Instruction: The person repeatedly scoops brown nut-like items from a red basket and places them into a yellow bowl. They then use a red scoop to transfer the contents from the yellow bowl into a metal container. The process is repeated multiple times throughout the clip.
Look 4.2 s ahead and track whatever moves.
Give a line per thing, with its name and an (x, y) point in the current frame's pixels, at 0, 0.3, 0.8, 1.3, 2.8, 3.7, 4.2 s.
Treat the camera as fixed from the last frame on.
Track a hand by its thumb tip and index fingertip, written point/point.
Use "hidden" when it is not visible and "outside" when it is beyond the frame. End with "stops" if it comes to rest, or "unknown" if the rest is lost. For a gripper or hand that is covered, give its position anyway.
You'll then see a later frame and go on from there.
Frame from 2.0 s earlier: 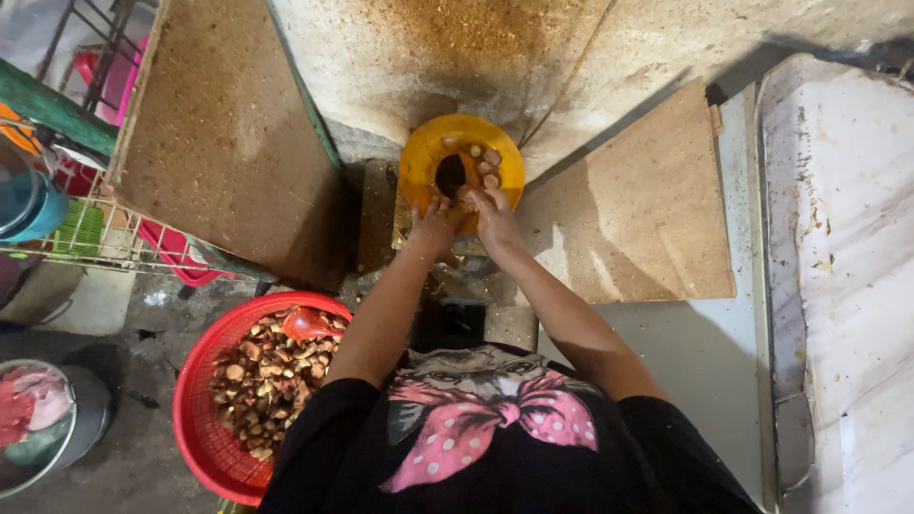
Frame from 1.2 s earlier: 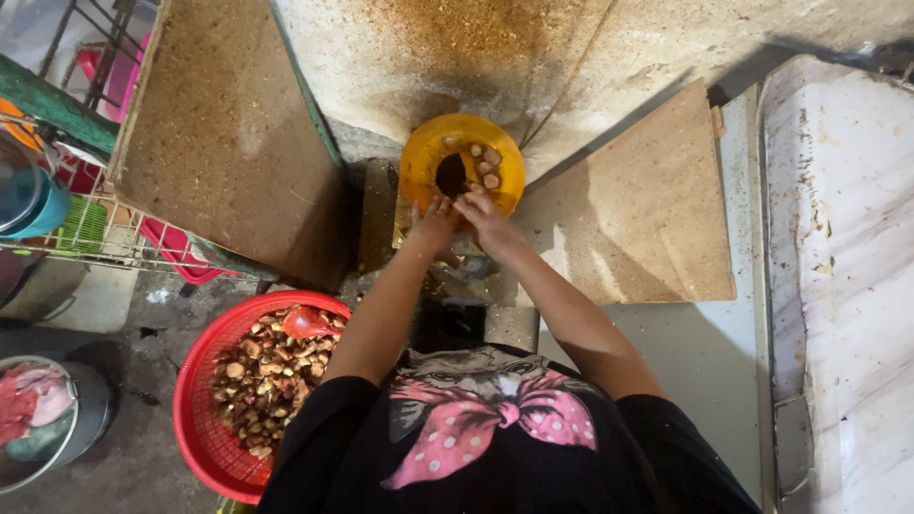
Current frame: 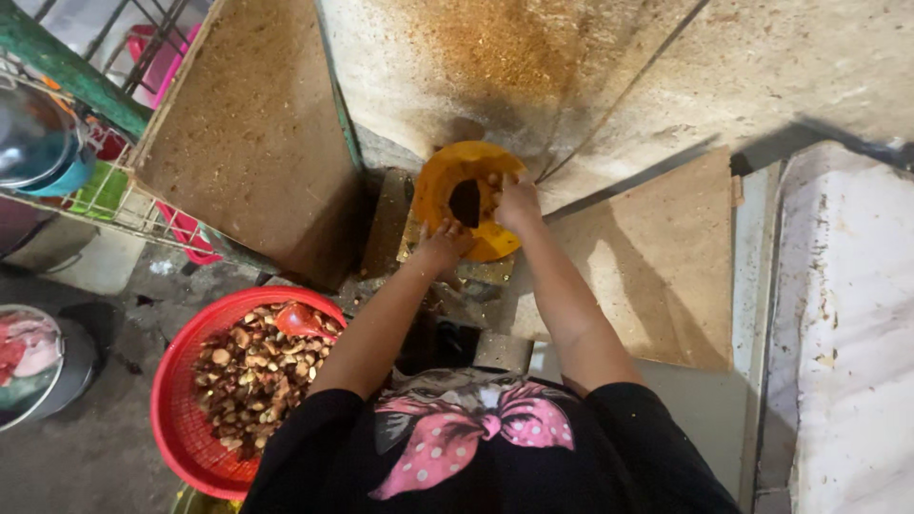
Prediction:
few brown nut-like pieces: (496, 183) (484, 189) (484, 210) hidden hidden hidden hidden
handful of brown nut-like pieces: hidden hidden hidden hidden (271, 422) (243, 388) (260, 349)
left hand: (456, 294)/(475, 235) (457, 294)/(475, 237) (457, 295)/(476, 236) (456, 294)/(473, 238) (264, 452)/(231, 400) (264, 407)/(239, 364) (287, 369)/(262, 321)
right hand: (496, 205)/(507, 173) (490, 197)/(492, 175) (500, 213)/(498, 184) (496, 207)/(493, 185) (288, 425)/(283, 354) (232, 367)/(259, 366) (259, 321)/(277, 325)

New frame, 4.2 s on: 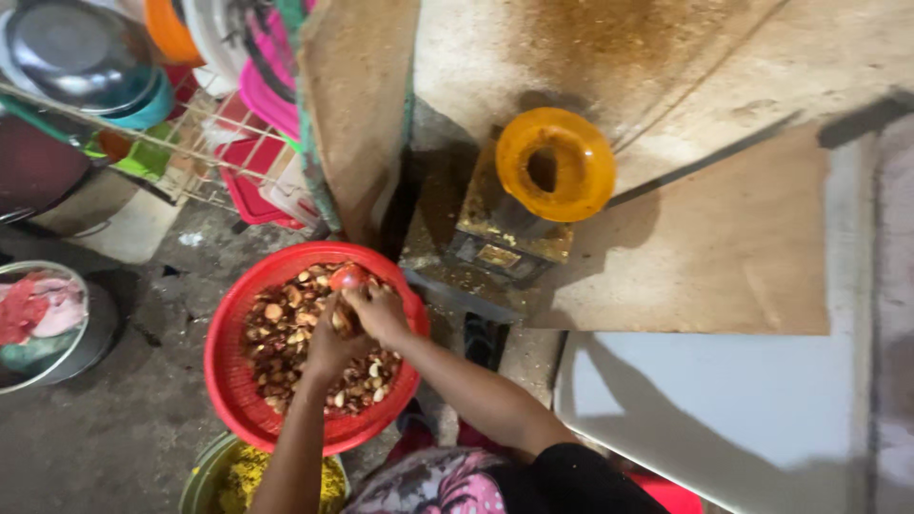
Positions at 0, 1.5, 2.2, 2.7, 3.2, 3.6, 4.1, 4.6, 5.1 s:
handful of brown nut-like pieces: (346, 316) (578, 192) (587, 188) (585, 192) (584, 188) (585, 187) (582, 187) stops
left hand: (375, 339)/(349, 287) (563, 209)/(556, 187) (600, 229)/(568, 193) (596, 222)/(568, 184) (590, 229)/(560, 187) (578, 221)/(566, 186) (576, 222)/(562, 185) (577, 221)/(562, 184) (575, 224)/(552, 184)
right hand: (346, 287)/(358, 292) (592, 207)/(592, 180) (601, 189)/(591, 162) (599, 184)/(590, 180) (600, 219)/(596, 162) (601, 216)/(596, 160) (602, 209)/(598, 161) stops

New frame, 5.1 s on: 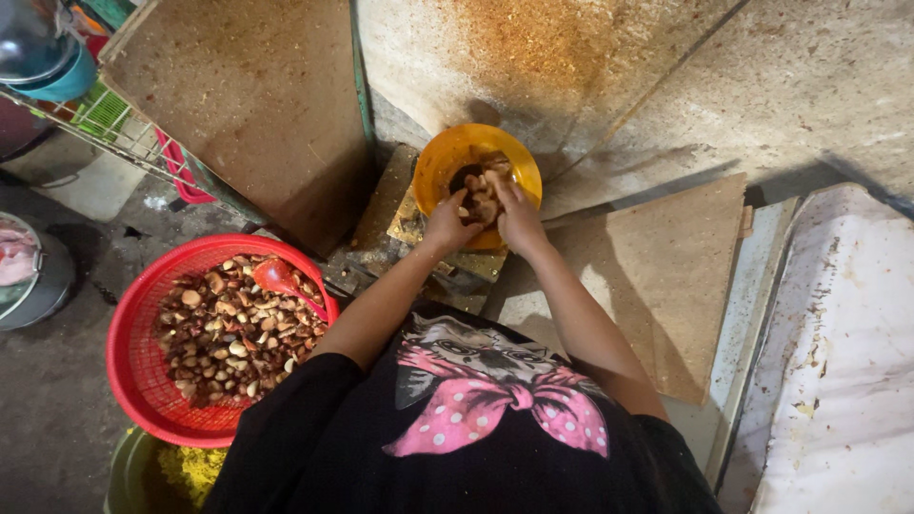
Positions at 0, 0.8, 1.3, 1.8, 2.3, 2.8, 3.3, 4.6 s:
left hand: (481, 226)/(463, 188) (477, 231)/(462, 192) (474, 231)/(465, 189) (472, 226)/(456, 191) (471, 224)/(459, 196) (471, 224)/(461, 196) (471, 224)/(460, 196) (441, 239)/(453, 217)
right hand: (506, 215)/(496, 172) (500, 217)/(498, 184) (484, 218)/(489, 185) (484, 215)/(487, 187) (483, 215)/(488, 187) (483, 216)/(488, 189) (484, 217)/(489, 189) (477, 215)/(484, 191)

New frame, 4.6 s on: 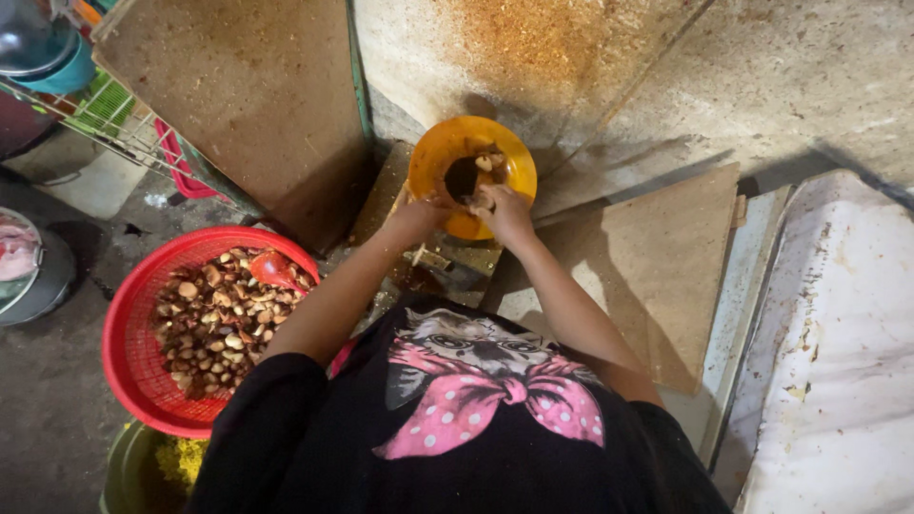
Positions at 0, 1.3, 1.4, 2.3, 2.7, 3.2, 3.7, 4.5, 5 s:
handful of brown nut-like pieces: (486, 178) (511, 138) (511, 138) (511, 138) (511, 138) (511, 138) (508, 140) hidden hidden
left hand: (439, 234)/(451, 213) (462, 204)/(476, 178) (461, 202)/(478, 176) (459, 206)/(476, 183) (459, 204)/(476, 183) (461, 203)/(475, 185) (462, 207)/(470, 190) (337, 255)/(324, 227) (309, 303)/(304, 291)
right hand: (475, 211)/(483, 186) (490, 194)/(489, 179) (490, 192)/(491, 180) (495, 205)/(482, 181) (497, 207)/(481, 183) (499, 200)/(502, 182) (513, 152)/(520, 128) (523, 184)/(521, 171) (512, 220)/(515, 208)

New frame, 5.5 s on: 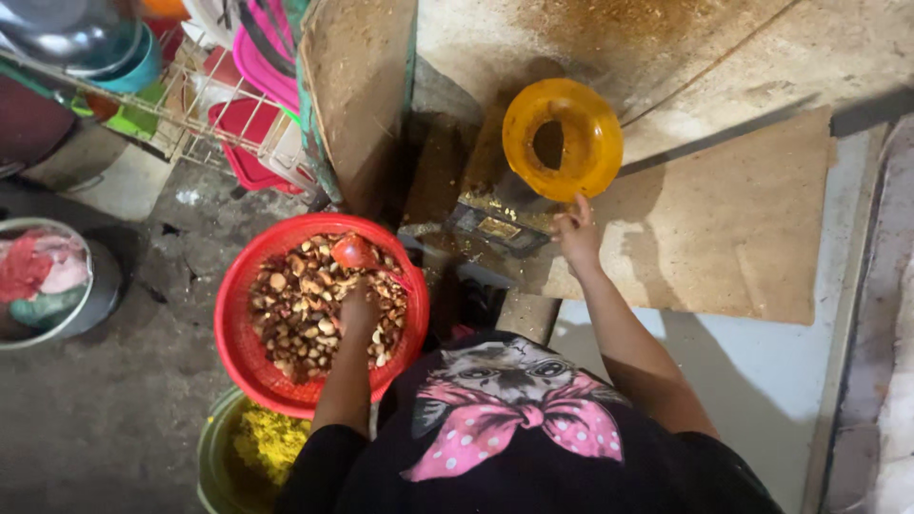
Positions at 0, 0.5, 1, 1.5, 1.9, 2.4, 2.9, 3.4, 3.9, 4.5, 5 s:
yellow plastic bowl with a hole: (563, 140) (563, 140) (563, 140) (563, 140) (563, 140) (563, 140) (563, 140) (563, 140) (544, 148) (544, 117) (535, 102)
red plastic scoop: (360, 257) (353, 275) (432, 225) (590, 208) (624, 243) (635, 244) (588, 192) (581, 190) (568, 162) (617, 182) (579, 155)
small handful of brown nut-like pieces: (357, 290) (377, 275) (407, 246) (511, 233) (532, 185) (518, 168) (511, 176) (508, 165) hidden hidden hidden
left hand: (374, 296)/(365, 278) (384, 270)/(387, 269) (426, 255)/(416, 251) (533, 249)/(532, 217) (535, 236)/(544, 185) (532, 216)/(532, 168) (516, 201)/(525, 172) (511, 208)/(526, 170) (520, 211)/(527, 173) (525, 175)/(526, 142) (506, 165)/(511, 123)
right hand: (558, 218)/(578, 193) (561, 228)/(568, 210) (480, 243)/(470, 246) (567, 208)/(552, 211) (610, 251)/(593, 252) (632, 258)/(616, 256) (576, 232)/(598, 199) (569, 214)/(579, 188) (552, 184)/(562, 166) (604, 204)/(606, 189) (581, 181)/(584, 168)

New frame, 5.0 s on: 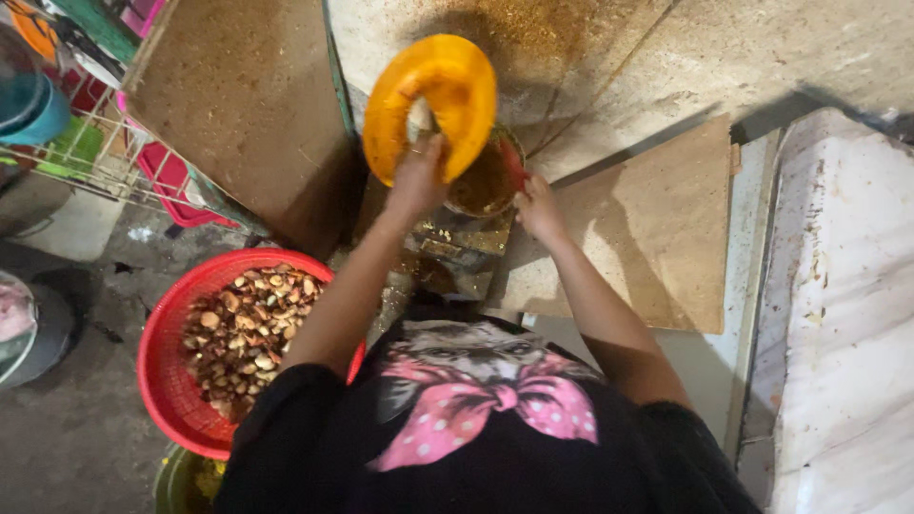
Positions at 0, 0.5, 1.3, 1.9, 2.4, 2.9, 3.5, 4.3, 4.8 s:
yellow plastic bowl with a hole: (430, 110) (385, 150) (377, 162) (378, 153) (379, 143) (376, 151) (388, 146) (437, 163) (434, 144)
red plastic scoop: (514, 168) (466, 166) (487, 167) (505, 168) hidden hidden (483, 183) (546, 185) (561, 191)
left hand: (442, 178)/(443, 138) (389, 224)/(399, 193) (424, 205)/(430, 188) (423, 204)/(426, 185) (414, 200)/(418, 178) (412, 199)/(418, 179) (419, 201)/(423, 181) (450, 203)/(456, 190) (461, 197)/(462, 171)
right hand: (521, 194)/(524, 182) (473, 166)/(463, 165) (494, 212)/(490, 211) (512, 193)/(514, 178) (494, 183)/(498, 181) (491, 206)/(493, 203) (490, 209)/(495, 189) (532, 217)/(557, 193) (533, 219)/(560, 201)

